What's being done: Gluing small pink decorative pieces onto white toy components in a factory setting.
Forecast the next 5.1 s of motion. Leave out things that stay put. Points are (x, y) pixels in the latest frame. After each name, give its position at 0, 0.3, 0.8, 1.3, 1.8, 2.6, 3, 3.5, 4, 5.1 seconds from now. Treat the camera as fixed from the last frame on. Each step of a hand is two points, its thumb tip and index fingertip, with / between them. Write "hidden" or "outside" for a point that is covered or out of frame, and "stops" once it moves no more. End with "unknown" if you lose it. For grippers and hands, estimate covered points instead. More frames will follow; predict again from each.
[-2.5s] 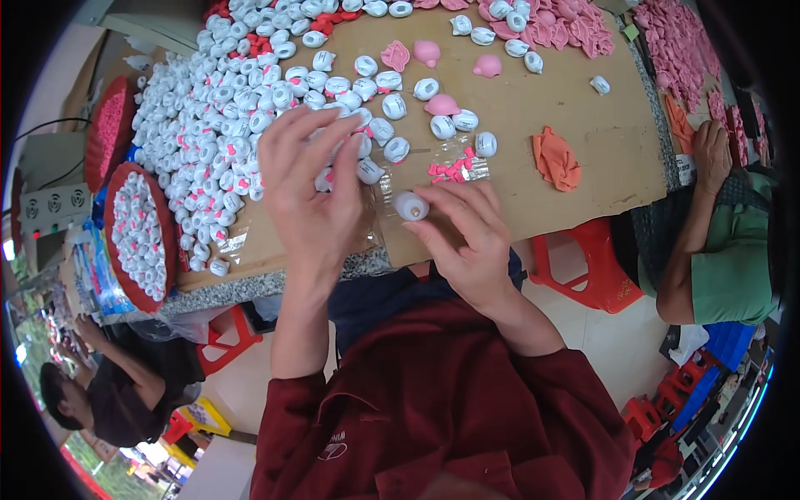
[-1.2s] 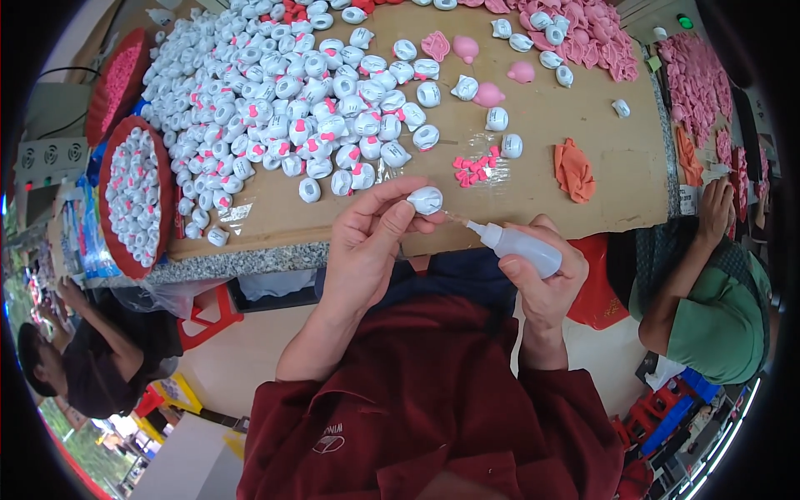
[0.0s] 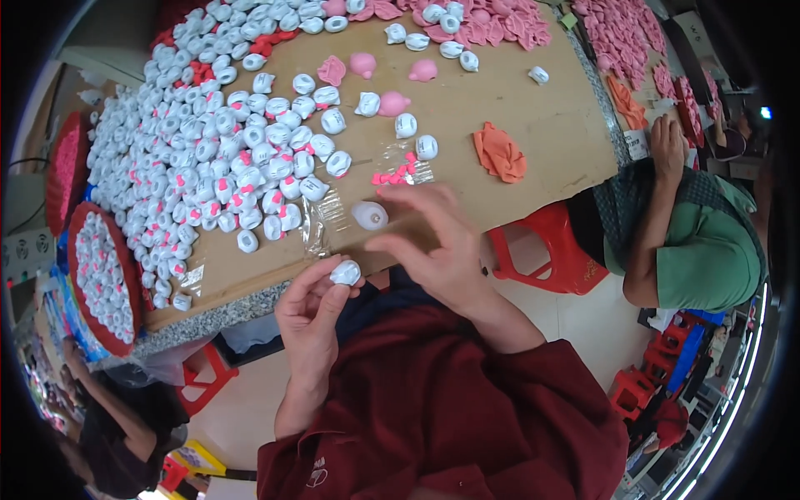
translucent glue bottle: (369, 215) (369, 215) (369, 215) (369, 215) (369, 215) (369, 215) (369, 215) (413, 201) (507, 222) (461, 253)
orange cloth: (500, 152) (500, 160) (512, 179) (512, 165) stops
white toy head: (345, 274) (408, 260) (420, 260) (393, 265) (385, 259) (399, 262) (386, 263) hidden hidden hidden
white toy head: (426, 147) (426, 147) (426, 147) (426, 147) (426, 147) (426, 147) (426, 147) (426, 147) (414, 199) (359, 241)
small pink bow: hidden hidden hidden (413, 163) (424, 167) (411, 257) hidden hidden hidden hidden
left hand: (344, 287)/(336, 255) (403, 276)/(398, 243) (417, 273)/(413, 245) (387, 278)/(383, 248) (380, 272)/(377, 242) (394, 272)/(395, 249) (382, 271)/(384, 252) (370, 161)/(377, 131) (415, 218)/(416, 175) (367, 255)/(351, 231)
right hand: (396, 225)/(402, 193) (513, 172)/(519, 148) (499, 189)/(520, 176) (426, 170)/(427, 157) (436, 174)/(434, 166) (418, 261)/(420, 252) (411, 260)/(410, 252) (413, 222)/(422, 188) (494, 238)/(505, 198) (443, 271)/(446, 241)

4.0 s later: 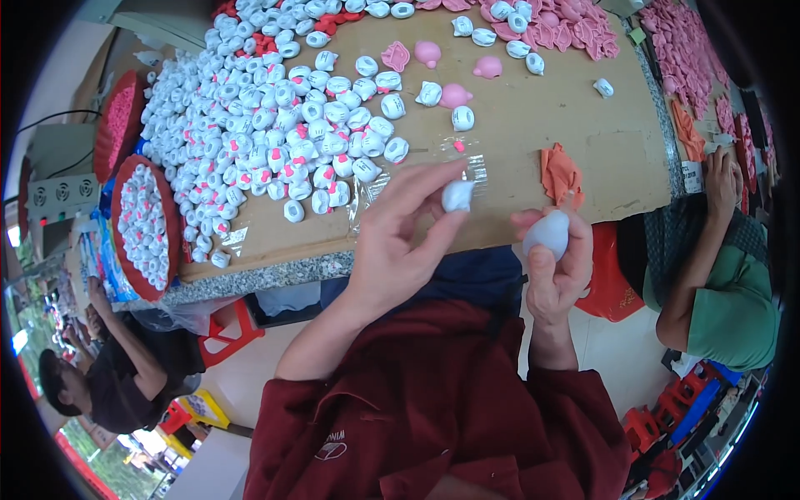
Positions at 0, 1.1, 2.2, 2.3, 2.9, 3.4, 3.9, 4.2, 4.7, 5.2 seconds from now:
translucent glue bottle: (546, 235) (496, 257) (425, 209) (425, 209) (425, 209) (425, 209) (425, 209) (425, 209) (520, 221) (504, 253)
white toy head: (458, 196) (399, 229) (398, 249) (403, 249) (428, 250) (428, 260) (423, 251) hidden hidden hidden
white toy head: (462, 119) (462, 119) (462, 119) (462, 119) (462, 119) (462, 119) (462, 119) (462, 119) (468, 108) (391, 216)
small pink bow: hidden hidden (457, 176) (456, 175) (447, 221) (438, 262) hidden hidden hidden hidden
left hand: (456, 215)/(463, 173) (404, 244)/(391, 218) (394, 264)/(386, 237) (399, 264)/(391, 237) (427, 267)/(421, 246) (424, 272)/(423, 252) (419, 261)/(419, 245) (326, 162)/(316, 143) (465, 133)/(466, 103) (383, 229)/(382, 191)
right hand: (532, 248)/(549, 209) (476, 272)/(484, 243) (480, 191)/(482, 173) (474, 184)/(472, 171) (453, 256)/(450, 243) (443, 263)/(448, 250) (439, 254)/(445, 245) (441, 225)/(454, 196) (497, 234)/(515, 201) (480, 272)/(494, 232)

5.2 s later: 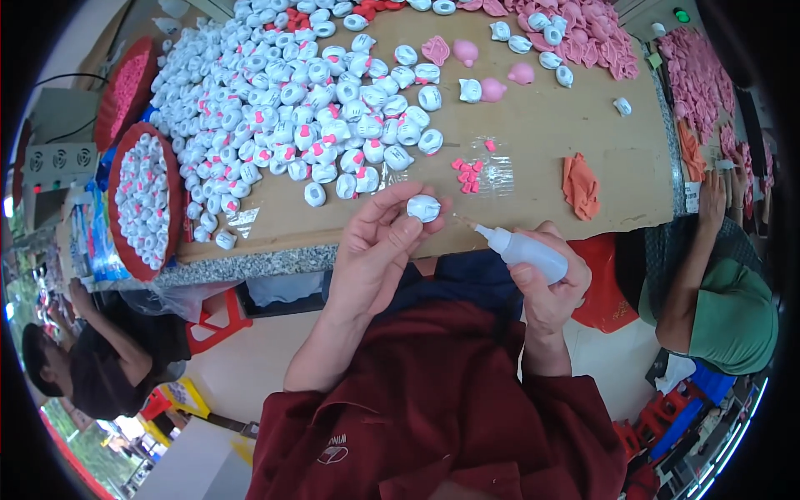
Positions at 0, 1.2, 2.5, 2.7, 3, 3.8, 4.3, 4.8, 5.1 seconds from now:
translucent glue bottle: (529, 254) (513, 231) (445, 203) (445, 203) (445, 203) (445, 203) (445, 203) (445, 203) (489, 237)
white toy head: (422, 209) (404, 223) (439, 248) (444, 252) (442, 253) hidden hidden hidden hidden
white toy head: (470, 90) (470, 90) (470, 90) (470, 90) (470, 90) (484, 95) (447, 254) (398, 227) (398, 223)
left hand: (413, 221)/(414, 183) (399, 238)/(399, 204) (439, 267)/(430, 242) (441, 268)/(437, 247) (432, 263)/(432, 245) (323, 171)/(317, 150) (425, 262)/(434, 239) (384, 235)/(389, 208) (396, 235)/(394, 203)
right hand: (504, 270)/(519, 233) (494, 244)/(511, 204) (463, 257)/(465, 243) (465, 253)/(470, 241) (467, 248)/(470, 237) (490, 120)/(492, 88) (452, 264)/(465, 229) (455, 228)/(474, 195) (472, 257)/(490, 212)

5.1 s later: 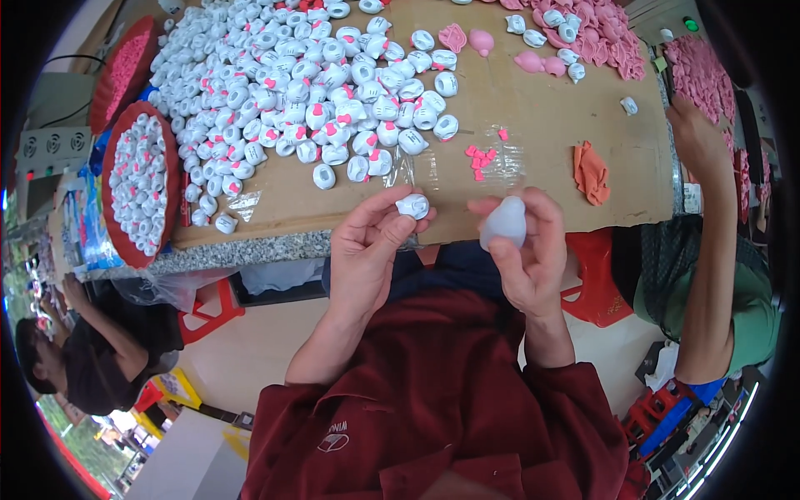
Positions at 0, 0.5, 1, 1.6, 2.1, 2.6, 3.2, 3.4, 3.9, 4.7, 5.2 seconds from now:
translucent glue bottle: (504, 224) (553, 254) (522, 239) (499, 242) (548, 242) (536, 251) (536, 250) (534, 249) (541, 246) (462, 181) (460, 183)
white toy head: (412, 206) (427, 203) (423, 209) (441, 223) (444, 216) (444, 214) (441, 213) (441, 213) (438, 212) (419, 229) (433, 234)
left hand: (408, 219)/(407, 187) (402, 229)/(415, 221) (415, 224)/(409, 193) (435, 234)/(431, 206) (437, 228)/(438, 200) (436, 226)/(436, 196) (434, 226)/(431, 197) (434, 225)/(431, 197) (430, 225)/(427, 196) (415, 243)/(408, 215) (426, 246)/(425, 217)
right hand: (486, 243)/(505, 200) (530, 275)/(540, 226) (509, 263)/(501, 215) (479, 267)/(486, 215) (540, 266)/(532, 210) (510, 265)/(523, 227) (519, 261)/(523, 222) (517, 261)/(520, 223) (524, 255)/(526, 218) (463, 201)/(475, 168) (508, 142)/(508, 130)

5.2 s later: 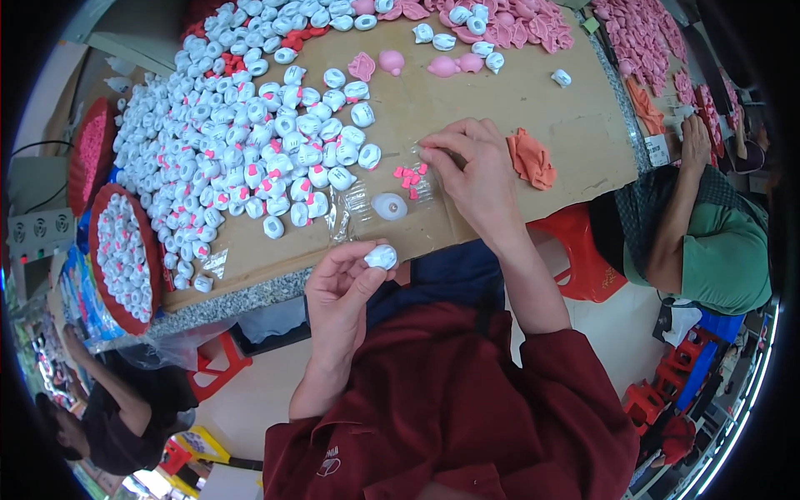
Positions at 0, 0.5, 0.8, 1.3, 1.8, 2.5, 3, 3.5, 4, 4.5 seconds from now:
translucent glue bottle: (389, 206) (389, 206) (389, 206) (389, 206) (389, 206) (508, 192) (508, 246) (469, 246) stops
white toy head: (381, 257) (410, 252) (415, 255) (401, 249) (251, 194) hidden hidden hidden hidden hidden
white toy head: (422, 34) (422, 34) (422, 34) (422, 34) (422, 34) (420, 33) (381, 206) (376, 217) stops
small pink bow: (420, 149) (428, 256) (425, 257) (409, 255) hidden hidden hidden hidden hidden hidden
left hand: (377, 271)/(370, 244) (404, 266)/(399, 238) (410, 270)/(410, 242) (404, 265)/(396, 234) (263, 204)/(243, 185) (425, 33)/(431, 16) (370, 217)/(376, 183) (363, 230)/(365, 199) stops
right hand: (439, 150)/(437, 139) (438, 258)/(441, 231) (432, 258)/(436, 242) (422, 257)/(422, 245) (448, 219)/(453, 192) (487, 207)/(499, 174) (483, 259)/(492, 214) (457, 259)/(458, 224) stops

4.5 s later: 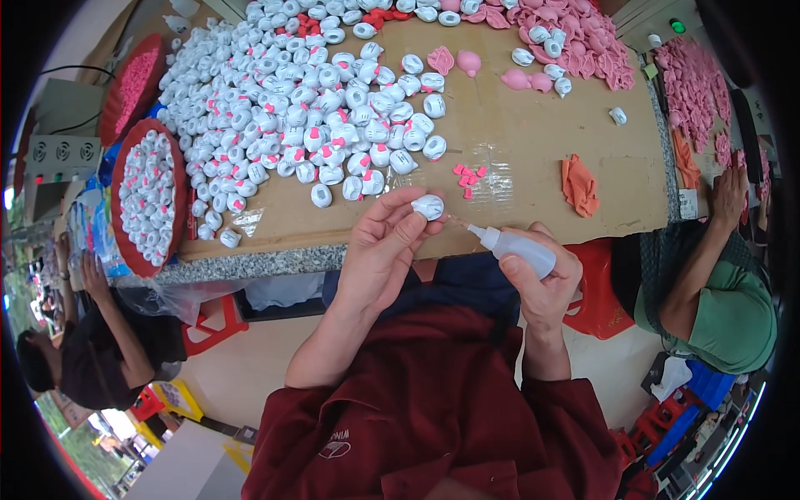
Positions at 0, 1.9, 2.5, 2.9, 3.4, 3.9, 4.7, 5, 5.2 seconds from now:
translucent glue bottle: (519, 250) (442, 190) (442, 190) (442, 190) (491, 192) (560, 236) (525, 250) stops
white toy head: (428, 207) (438, 236) (444, 247) (420, 232) hidden hidden hidden hidden hidden
white toy head: (522, 56) (522, 56) (522, 56) (522, 56) (522, 56) (474, 162) (433, 210) stops
small pink bow: hidden (457, 231) (454, 250) (430, 237) hidden hidden hidden hidden hidden
left hand: (416, 216)/(422, 189) (433, 251)/(427, 221) unknown
right hand: (503, 260)/(506, 230) (470, 240)/(468, 228) (461, 251)/(465, 241) (459, 240)/(464, 229) (479, 212)/(498, 178) (532, 250)/(550, 216) (505, 264)/(518, 235) (503, 265)/(516, 236) (508, 261)/(521, 230)

